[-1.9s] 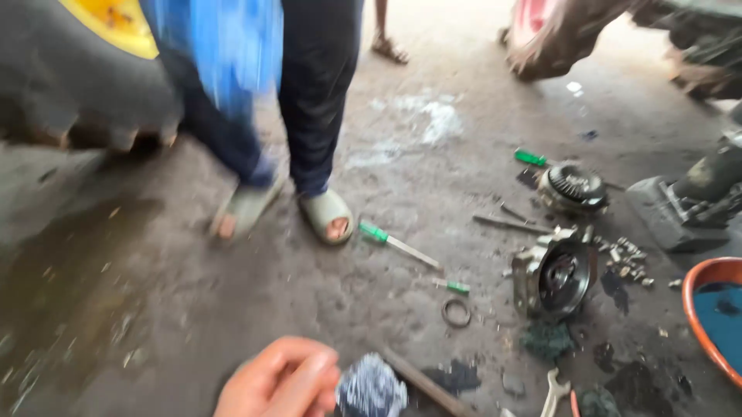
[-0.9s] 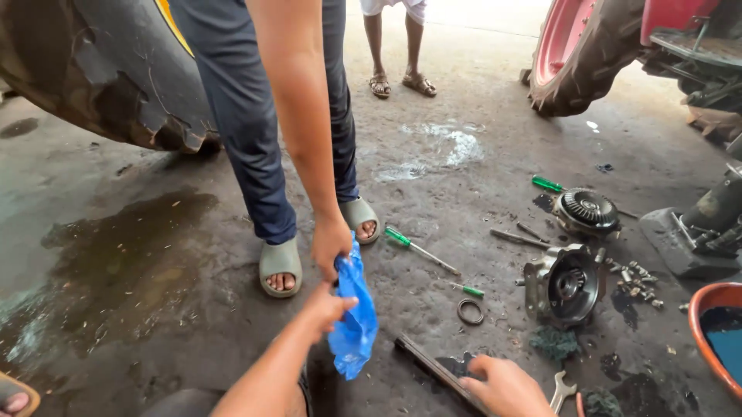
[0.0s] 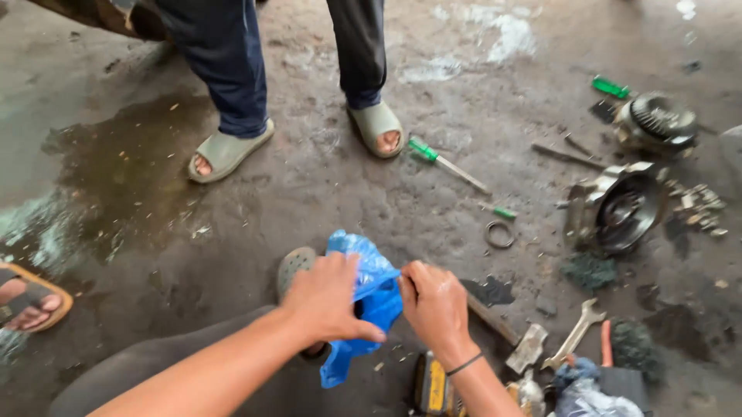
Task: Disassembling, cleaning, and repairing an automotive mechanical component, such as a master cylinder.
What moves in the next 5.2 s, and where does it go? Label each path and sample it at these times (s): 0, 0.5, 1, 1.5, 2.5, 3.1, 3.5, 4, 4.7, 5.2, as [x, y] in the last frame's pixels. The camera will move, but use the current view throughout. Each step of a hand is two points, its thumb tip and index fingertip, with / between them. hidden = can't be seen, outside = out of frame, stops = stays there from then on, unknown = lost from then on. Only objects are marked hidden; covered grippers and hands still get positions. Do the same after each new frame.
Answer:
blue plastic carrier bag: [365, 295] [354, 288] [363, 292] [377, 284] [396, 302] [401, 314] [355, 325] [109, 257] [74, 345] outside
flanged metal master cylinder: hidden hidden hidden hidden hidden hidden hidden [322, 375] [326, 314] [271, 283]
flanged metal master cylinder: hidden hidden hidden hidden hidden hidden hidden [343, 390] [319, 365] [357, 329]
ribbed black rubber boot: hidden hidden hidden hidden hidden hidden hidden hidden [328, 382] [312, 342]
ribbed black rubber boot: hidden hidden hidden hidden hidden hidden hidden hidden outside [342, 385]
left hand: [371, 325]/[350, 268] [362, 268]/[359, 267] [368, 280]/[368, 290] [366, 272]/[372, 264] [348, 284]/[337, 290] [344, 269]/[334, 276] [292, 199]/[287, 203] [146, 182]/[129, 182] [270, 268]/[266, 265] [257, 251]/[283, 271]
right hand: [402, 271]/[408, 272] [356, 311]/[353, 302] [350, 309]/[341, 299] [361, 311]/[369, 301] [403, 313]/[388, 290] outside/[324, 406] outside outside/[340, 393] [352, 366]/[331, 328] [370, 317]/[371, 310]

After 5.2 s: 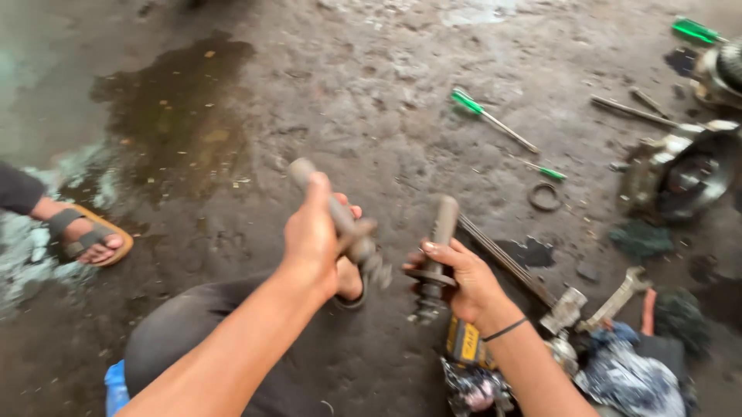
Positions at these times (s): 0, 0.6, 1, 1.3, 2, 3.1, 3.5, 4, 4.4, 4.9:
flanged metal master cylinder: [334, 211] [330, 197] [366, 177] [380, 191] [378, 198] [392, 200] [393, 213] [406, 232] [418, 239] [431, 257]
flanged metal master cylinder: [438, 255] [397, 280] stops
ribbed black rubber boot: [376, 269] [408, 234] [446, 203] [459, 196] [546, 152] [578, 148] [570, 156] [551, 166] [544, 166] [544, 169]
left hand: [320, 178]/[345, 199] [348, 173]/[341, 179] [388, 164]/[375, 164] [396, 162]/[396, 182] [369, 152]/[401, 176] [397, 172]/[406, 179] [390, 198]/[398, 212] [406, 249]/[413, 244] [429, 269]/[436, 248] [444, 274]/[442, 251]
right hand: [428, 249]/[425, 243] [402, 221]/[392, 227] [373, 248]/[396, 236] [384, 260]/[418, 250] [406, 257]/[417, 246] [450, 219]/[459, 217] [458, 213]/[468, 215] [453, 215]/[466, 216] [452, 216]/[465, 214] [465, 212]/[461, 218]

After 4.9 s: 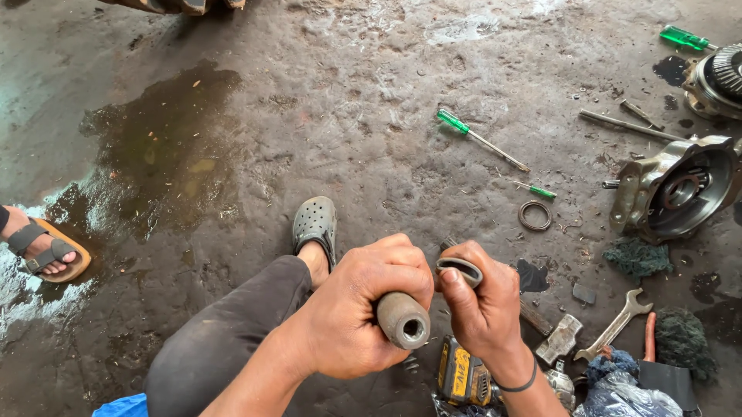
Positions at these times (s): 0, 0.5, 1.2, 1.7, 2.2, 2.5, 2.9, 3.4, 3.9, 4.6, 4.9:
flanged metal master cylinder: [400, 319] [342, 256] [331, 253] [328, 254] [312, 243] [314, 245] [318, 252] [338, 274] [336, 298] [334, 289] [334, 290]
flanged metal master cylinder: [392, 324] [392, 324] [392, 324] [392, 324] [392, 324] [390, 319] [387, 319] [410, 215] [360, 268] [368, 262] [369, 265]
ribbed black rubber boot: [459, 272] [416, 264] [430, 295] [436, 294] [430, 283] stops
ribbed black rubber boot: [410, 364] [410, 364] [410, 364] [410, 364] hidden hidden hidden [436, 277] [422, 329] hidden hidden
left hand: [415, 336]/[410, 313] [325, 214]/[334, 218] [301, 209]/[333, 219] [298, 209]/[323, 219] [312, 205]/[327, 210] [306, 212]/[323, 213] [309, 221]/[323, 220] [338, 219]/[340, 236] [365, 245]/[348, 265] [319, 201]/[327, 237] [313, 199]/[327, 238]
right hand: [444, 265]/[442, 268] [403, 270]/[420, 256] [420, 296]/[438, 295] [424, 297]/[446, 291] [365, 369]/[374, 359] [382, 361]/[408, 351] [379, 353]/[389, 364] [410, 279]/[423, 269] [408, 362]/[422, 333] [430, 320]/[438, 290] [417, 284]/[406, 250]

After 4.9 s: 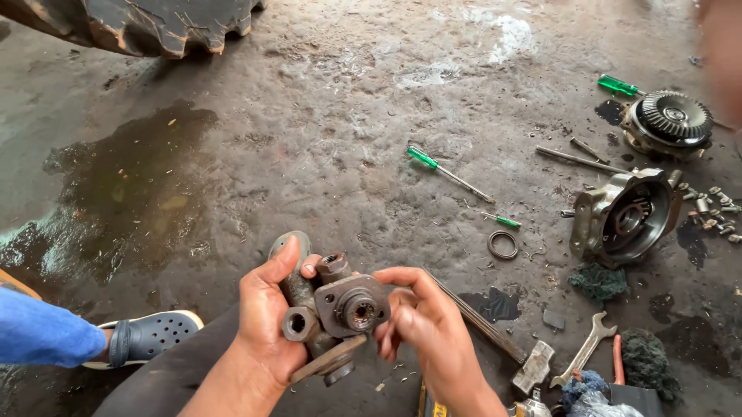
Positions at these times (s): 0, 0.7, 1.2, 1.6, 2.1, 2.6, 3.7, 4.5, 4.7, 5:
flanged metal master cylinder: [308, 324] [333, 303] [327, 309] [326, 308] [319, 284] [319, 281] [339, 291] [348, 284] [372, 289] [378, 290]
flanged metal master cylinder: [348, 298] [368, 282] [364, 275] [361, 272] [346, 251] [345, 260] [341, 255] [343, 246] [367, 250] [384, 242]
yellow-shaft screwdriver with green handle: hidden hidden hidden hidden hidden hidden hidden [661, 413] [661, 413] [634, 413]
crumpled grey plastic packet: [605, 408] [605, 408] [605, 408] [605, 408] hidden hidden outside outside stops
left hand: [286, 236]/[300, 273] [348, 257]/[352, 255] [363, 268]/[362, 250] [343, 259]/[347, 238] [336, 239]/[333, 226] [330, 243]/[318, 241] [341, 232]/[342, 237] [341, 225]/[342, 228] [360, 228]/[366, 233] [372, 224]/[374, 229]
right hand: [387, 313]/[376, 282] [382, 295]/[378, 267] [373, 288]/[375, 266] [387, 280]/[376, 251] [406, 223]/[397, 212] [414, 227]/[410, 223] [583, 393]/[602, 396] outside outside [617, 413]/[601, 391]

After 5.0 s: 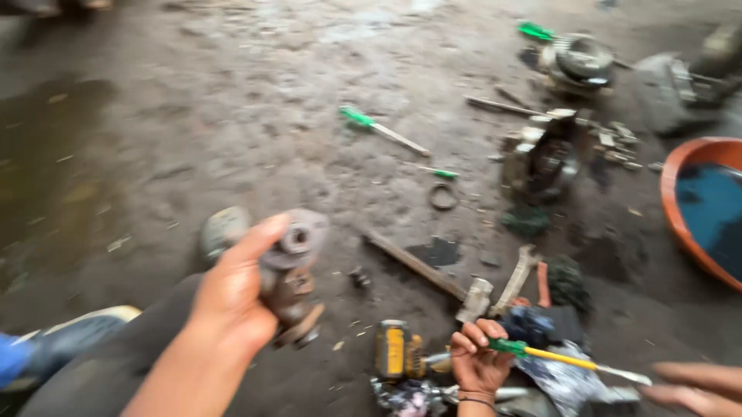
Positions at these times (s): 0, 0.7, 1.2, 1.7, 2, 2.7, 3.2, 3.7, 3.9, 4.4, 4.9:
flanged metal master cylinder: [288, 303] [330, 369] [335, 311] stops
flanged metal master cylinder: [296, 241] [336, 327] [315, 246] [308, 205] [315, 207] [311, 210] [309, 210] [313, 213] [314, 210] [308, 209] [304, 207]
yellow-shaft screwdriver with green handle: [551, 356] [414, 296] [396, 259] [392, 293] [396, 278] [361, 268] [349, 269] [346, 267] [349, 267] [340, 266] [340, 269]
left hand: [277, 225]/[283, 228] [325, 302]/[321, 305] [294, 206]/[307, 211] [291, 168]/[316, 179] [299, 171]/[323, 177] [297, 172]/[313, 186] [306, 179]/[300, 188] [321, 193]/[308, 192] [320, 189]/[305, 190] [281, 175]/[302, 186] [283, 175]/[297, 180]
right hand: [538, 355]/[526, 336] [418, 319]/[407, 316] [399, 292]/[397, 266] [441, 349]/[425, 301] [437, 336]/[428, 292] [406, 329]/[391, 284] [386, 331]/[372, 285] [371, 321]/[370, 286] [368, 321]/[371, 284] [364, 320]/[365, 283] [361, 325]/[363, 284]

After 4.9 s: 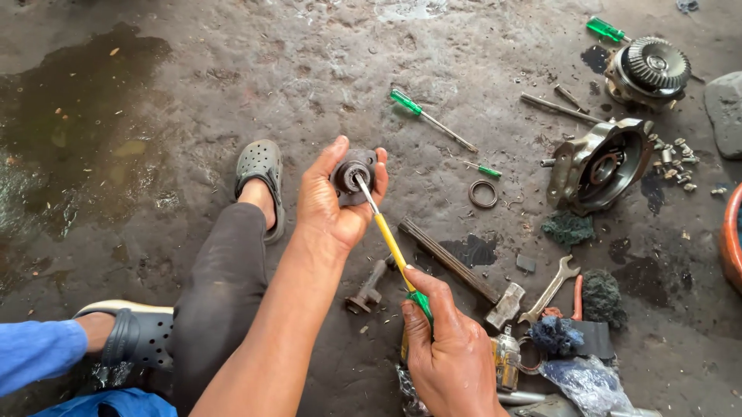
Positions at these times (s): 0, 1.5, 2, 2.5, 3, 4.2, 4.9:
flanged metal master cylinder: [355, 176] [375, 236] [339, 302] [346, 302] [345, 305] [355, 308] [356, 301]
yellow-shaft screwdriver with green handle: [393, 247] [423, 259] [366, 314] [357, 332] [356, 333] [360, 339] [361, 326]
left hand: [340, 139]/[350, 146] [366, 204]/[380, 218] [322, 293]/[350, 295] [329, 279]/[349, 295] [334, 286]/[343, 296] [348, 295]/[351, 300] [350, 288]/[356, 295]
right hand: [404, 306]/[411, 265] [416, 275]/[412, 267] [382, 345]/[377, 315] [372, 374]/[366, 339] [367, 371]/[362, 342] [366, 376]/[364, 347] [370, 368]/[369, 342]

